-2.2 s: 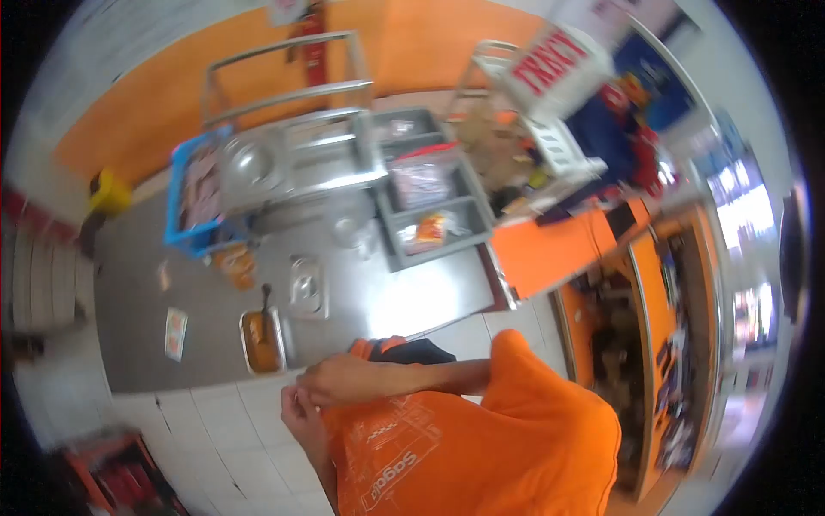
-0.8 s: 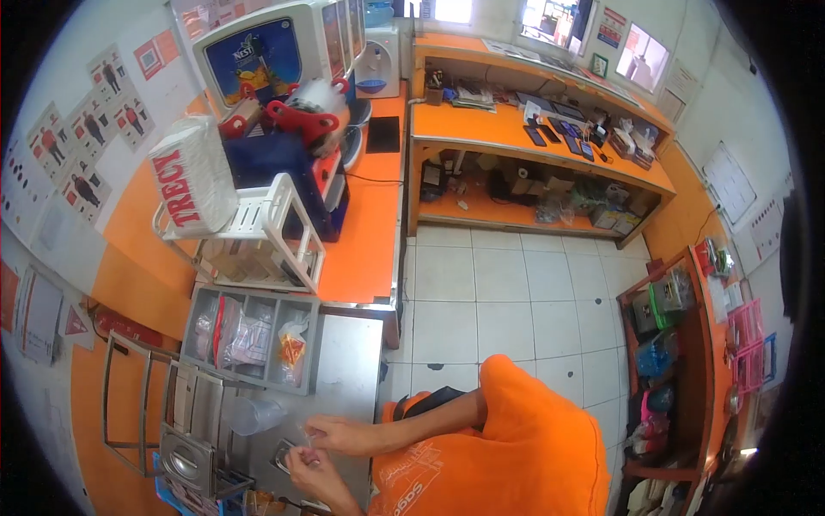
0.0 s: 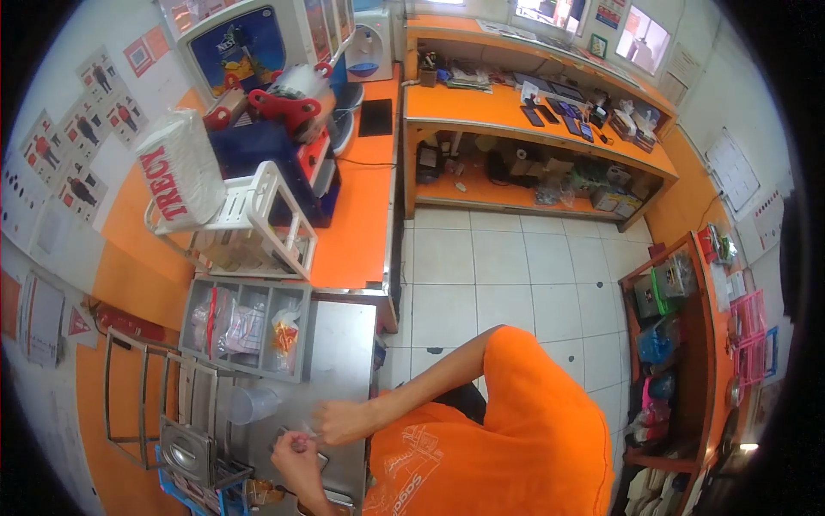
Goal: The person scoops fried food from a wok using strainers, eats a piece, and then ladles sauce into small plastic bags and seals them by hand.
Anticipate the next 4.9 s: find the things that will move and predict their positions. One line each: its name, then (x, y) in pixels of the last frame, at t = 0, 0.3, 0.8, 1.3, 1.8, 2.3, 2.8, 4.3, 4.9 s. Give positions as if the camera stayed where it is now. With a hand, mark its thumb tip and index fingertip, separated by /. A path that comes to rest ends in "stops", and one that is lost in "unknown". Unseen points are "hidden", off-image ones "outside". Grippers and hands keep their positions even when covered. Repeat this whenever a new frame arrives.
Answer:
small clear zip bag: (302, 436) (308, 448) (262, 495) outside outside outside outside outside outside
left hand: (307, 445)/(304, 441) (310, 452)/(306, 450) (238, 515)/(231, 495) outside outside outside outside outside outside
right hand: (335, 439)/(331, 432) (341, 446)/(325, 444) (315, 494)/(282, 505) (289, 515)/outside outside outside outside (278, 504)/(281, 498) (285, 494)/(290, 490)

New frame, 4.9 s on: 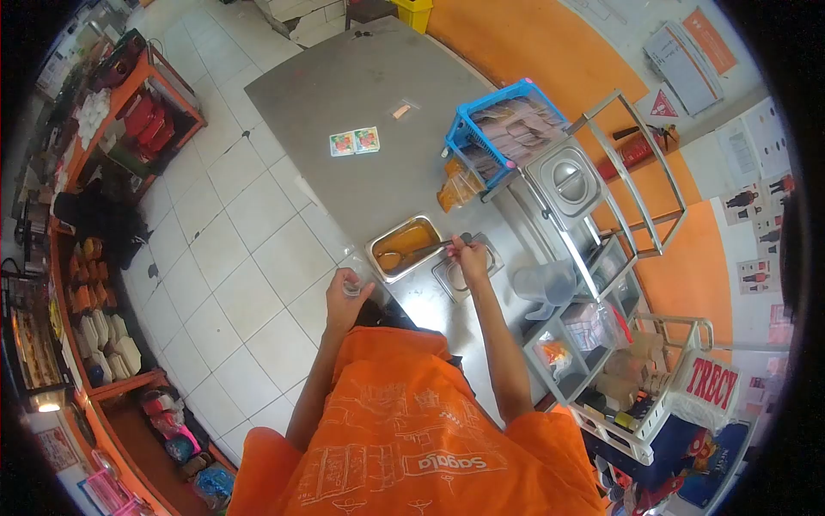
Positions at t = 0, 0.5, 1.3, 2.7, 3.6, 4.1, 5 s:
small clear zip bag: (352, 276) (356, 274) (357, 268) (359, 264) (367, 260) (394, 244) (408, 237)
black-handled sauce ladle: (427, 249) (431, 247) (435, 246) (438, 245) (455, 242) (470, 230) (478, 223)
left hand: (371, 285)/(355, 277) (373, 284)/(353, 272) (372, 278)/(353, 269) (377, 259)/(361, 246) (383, 255)/(370, 244) (413, 243)/(397, 226) (430, 238)/(410, 218)
right hand: (455, 235)/(452, 243) (463, 237)/(457, 243) (470, 236)/(461, 240) (475, 242)/(465, 243) (494, 240)/(484, 241) (521, 225)/(509, 225) (536, 224)/(521, 223)

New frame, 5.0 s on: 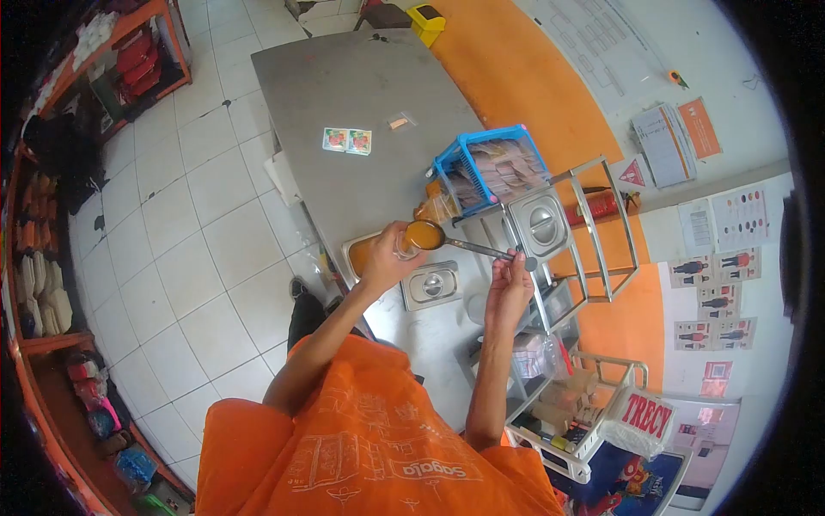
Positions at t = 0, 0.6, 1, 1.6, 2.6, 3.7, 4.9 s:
small clear zip bag: (405, 245) (405, 240) (404, 234) (405, 232) (383, 233) (359, 196) (369, 241)
black-handled sauce ladle: (464, 245) (472, 248) (476, 257) (456, 276) (457, 257) (410, 251) (456, 243)
left hand: (425, 250)/(410, 228) (422, 248)/(409, 223) (421, 243)/(408, 218) (424, 238)/(410, 211) (404, 237)/(389, 213) (377, 197)/(376, 179) (389, 241)/(378, 227)
right hand: (525, 257)/(511, 253) (537, 263)/(522, 257) (529, 277)/(520, 268) (493, 313)/(493, 297) (518, 284)/(508, 273) (436, 245)/(429, 252) (504, 251)/(491, 250)

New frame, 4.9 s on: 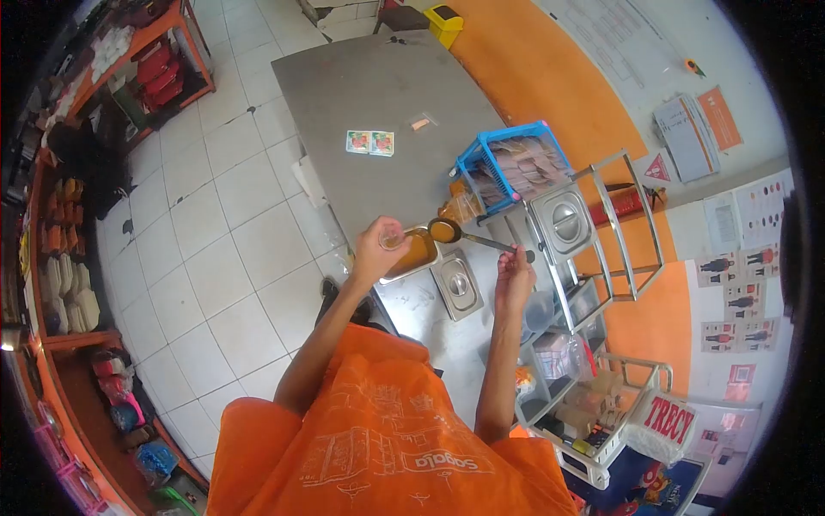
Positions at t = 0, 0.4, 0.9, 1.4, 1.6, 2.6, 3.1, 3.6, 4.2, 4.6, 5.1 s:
small clear zip bag: (389, 239) (408, 233) (404, 232) (402, 229) (403, 228) (409, 212) (475, 219) (511, 235) (491, 260) (497, 285) (506, 297)
black-handled sauce ladle: (477, 240) (472, 238) (463, 254) (443, 267) (447, 265) (430, 247) stops
left hand: (410, 239)/(398, 225) (427, 240)/(415, 219) (424, 240)/(411, 217) (422, 236)/(408, 213) (425, 237)/(410, 212) (437, 216)/(428, 199) (502, 230)/(495, 205) (505, 220)/(504, 202) (476, 242)/(476, 231) (490, 268)/(491, 261) (488, 276)/(491, 270)
right hand: (525, 248)/(512, 247) (531, 245)/(516, 242) (505, 272)/(502, 265) (478, 293)/(477, 284) (485, 292)/(484, 282) (454, 238)/(449, 242) (479, 251)/(494, 238) (522, 247)/(526, 239) (510, 262)/(518, 254) (512, 281)/(522, 270) (505, 297)/(516, 289)

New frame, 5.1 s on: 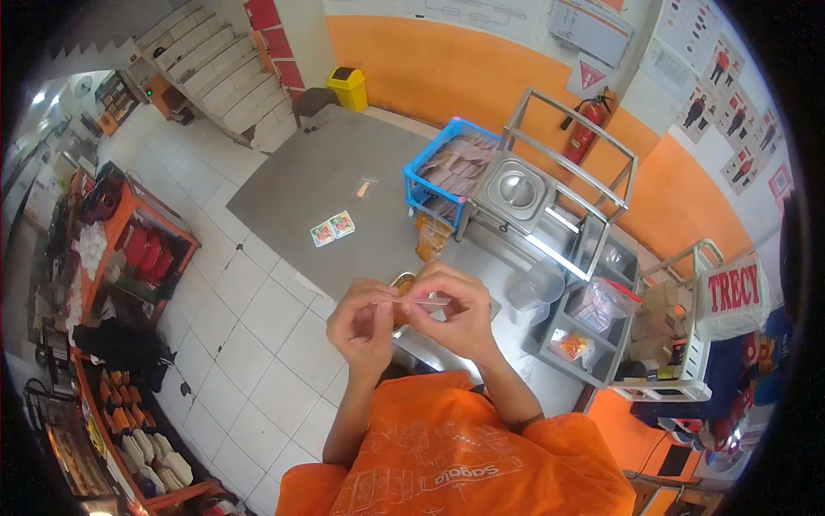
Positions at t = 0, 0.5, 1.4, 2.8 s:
small clear zip bag: (410, 308) (400, 325) (395, 298) (417, 233)
left hand: (388, 301)/(384, 296) (371, 318)/(373, 318) (376, 294)/(376, 293) (347, 436)/(352, 435)
right hand: (408, 309)/(411, 298) (404, 322)/(404, 314) (395, 297)/(397, 290) (419, 218)/(420, 217)

